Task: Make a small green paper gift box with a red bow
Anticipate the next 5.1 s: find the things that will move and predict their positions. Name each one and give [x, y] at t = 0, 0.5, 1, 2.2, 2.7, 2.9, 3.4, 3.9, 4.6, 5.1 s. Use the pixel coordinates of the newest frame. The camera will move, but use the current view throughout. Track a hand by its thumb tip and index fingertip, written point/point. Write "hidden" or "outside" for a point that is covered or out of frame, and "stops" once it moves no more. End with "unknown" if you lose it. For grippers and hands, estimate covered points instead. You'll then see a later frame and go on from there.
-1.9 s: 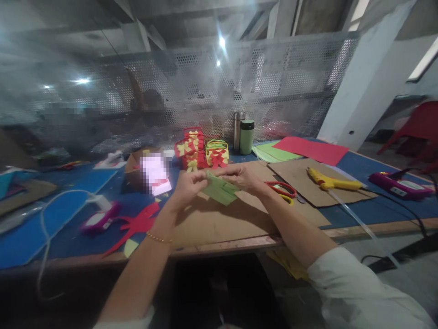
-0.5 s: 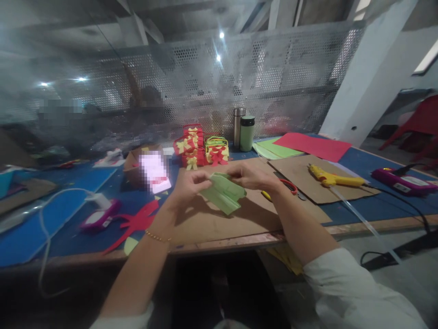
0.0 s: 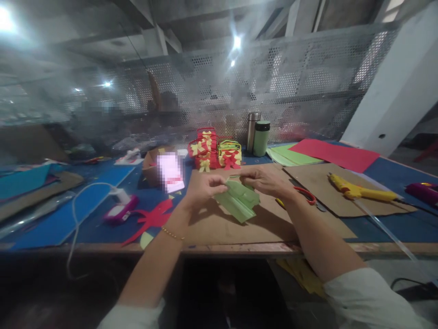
green paper box: [237, 199] [240, 201] [239, 202] [224, 168] [223, 166] [222, 167] [220, 173] stops
left hand: [230, 189]/[227, 191] [232, 191]/[229, 193] [233, 191]/[228, 194] [213, 166]/[206, 167] [214, 167]/[211, 165] [214, 169]/[212, 166] [215, 177]/[215, 162] [220, 175]/[219, 171] [216, 174]/[213, 153] [215, 175]/[212, 172]
right hand: [240, 182]/[229, 183] [237, 183]/[229, 182] [234, 180]/[228, 182] [237, 164]/[235, 166] [229, 177]/[229, 171] [231, 177]/[231, 173] [231, 181]/[227, 176] [228, 182]/[223, 172] stops

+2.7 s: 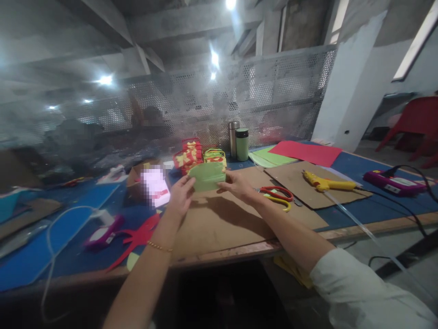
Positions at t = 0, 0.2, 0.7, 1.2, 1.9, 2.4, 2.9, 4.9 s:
green paper box: [207, 176] [206, 177] [205, 183] [205, 184] [205, 184] [202, 183] [194, 182] [209, 189]
yellow hot glue gun: [324, 183] [324, 183] [324, 183] [324, 183] [324, 183] [324, 183] [324, 183] [306, 172]
left hand: [198, 178]/[196, 177] [199, 180]/[197, 177] [201, 187]/[199, 173] [204, 185]/[203, 182] [201, 184]/[196, 165] [200, 185]/[196, 183] [193, 180]/[196, 181] [205, 185]/[202, 194]
right hand: [213, 186]/[213, 180] [216, 185]/[216, 182] [216, 189]/[212, 185] [214, 190]/[208, 181] [213, 190]/[205, 184] [213, 188]/[206, 183] [213, 188]/[200, 174] [309, 186]/[295, 184]

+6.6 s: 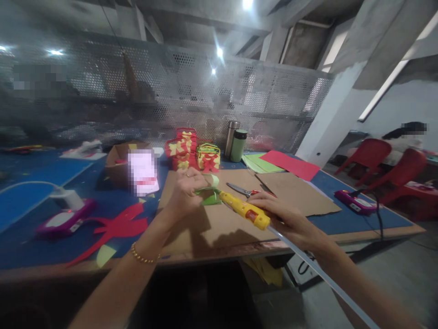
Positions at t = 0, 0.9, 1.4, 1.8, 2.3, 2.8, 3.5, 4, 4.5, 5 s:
yellow hot glue gun: [246, 210] [249, 210] [274, 205] [302, 192] [305, 198] [318, 201] stops
left hand: [212, 189]/[209, 195] [210, 189]/[203, 198] [209, 185]/[202, 195] [206, 185]/[205, 189] [210, 188]/[211, 189] [204, 185]/[207, 186] [211, 185]/[210, 187] [209, 186]/[209, 188] stops
right hand: [263, 222]/[242, 207] [267, 223]/[245, 207] [289, 221]/[270, 202] [307, 202]/[301, 195] [311, 200]/[307, 196] [216, 196]/[215, 187] [220, 196]/[221, 196] [220, 198]/[221, 195] [224, 195]/[219, 193] [223, 199]/[218, 191]

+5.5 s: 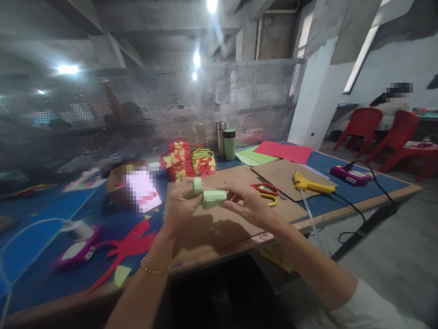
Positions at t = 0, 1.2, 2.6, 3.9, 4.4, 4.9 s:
green paper box: [211, 196] [216, 181] [204, 186] [209, 191] [209, 202] [201, 196]
left hand: [205, 193]/[210, 192] [200, 184]/[201, 183] [214, 188]/[211, 190] [195, 186]/[194, 175] [203, 192]/[205, 179] [191, 183]/[187, 174]
right hand: [219, 203]/[218, 199] [226, 190]/[227, 195] [217, 193]/[208, 189] [219, 195]/[217, 198] [214, 199]/[209, 196] [215, 199]/[211, 190]

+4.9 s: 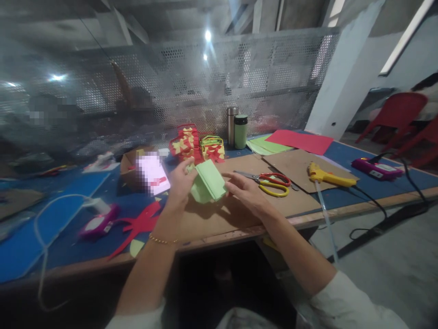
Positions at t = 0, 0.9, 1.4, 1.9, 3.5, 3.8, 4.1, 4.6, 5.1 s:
green paper box: [208, 182] [225, 176] [220, 179] [217, 180] [219, 181] [222, 179] [224, 182] [224, 183] [224, 179]
left hand: [198, 169]/[195, 159] [224, 186]/[226, 178] [216, 180]/[217, 177] [215, 184]/[218, 181] [214, 182]/[213, 178] [216, 183]/[217, 179] [218, 187]/[220, 183] [224, 188]/[226, 186] [228, 191]/[227, 186]
right hand: [222, 184]/[218, 176] [233, 174]/[231, 175] [231, 178]/[228, 169] [230, 182]/[222, 170] [235, 181]/[229, 178] [234, 177]/[229, 176] [230, 181]/[228, 180] [228, 189]/[222, 179] [230, 183]/[223, 170]

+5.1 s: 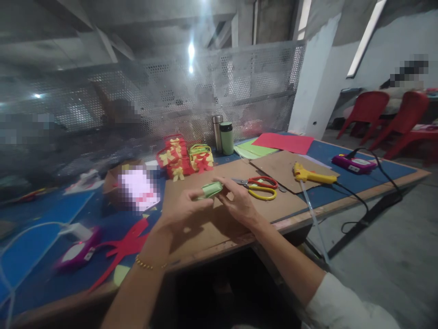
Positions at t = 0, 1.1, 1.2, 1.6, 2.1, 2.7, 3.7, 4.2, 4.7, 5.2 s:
yellow hot glue gun: [309, 175] [309, 175] [309, 175] [309, 175] [309, 175] [309, 175] [309, 175] [300, 170] [294, 167] [267, 189]
right hand: [218, 193]/[210, 180] [219, 192]/[213, 180] [217, 194]/[212, 180] [218, 189]/[215, 182] [220, 189]/[219, 180] [227, 182]/[220, 174] [261, 200]/[248, 193] [305, 175]/[302, 167] [302, 175]/[289, 176] [280, 197]/[262, 204]

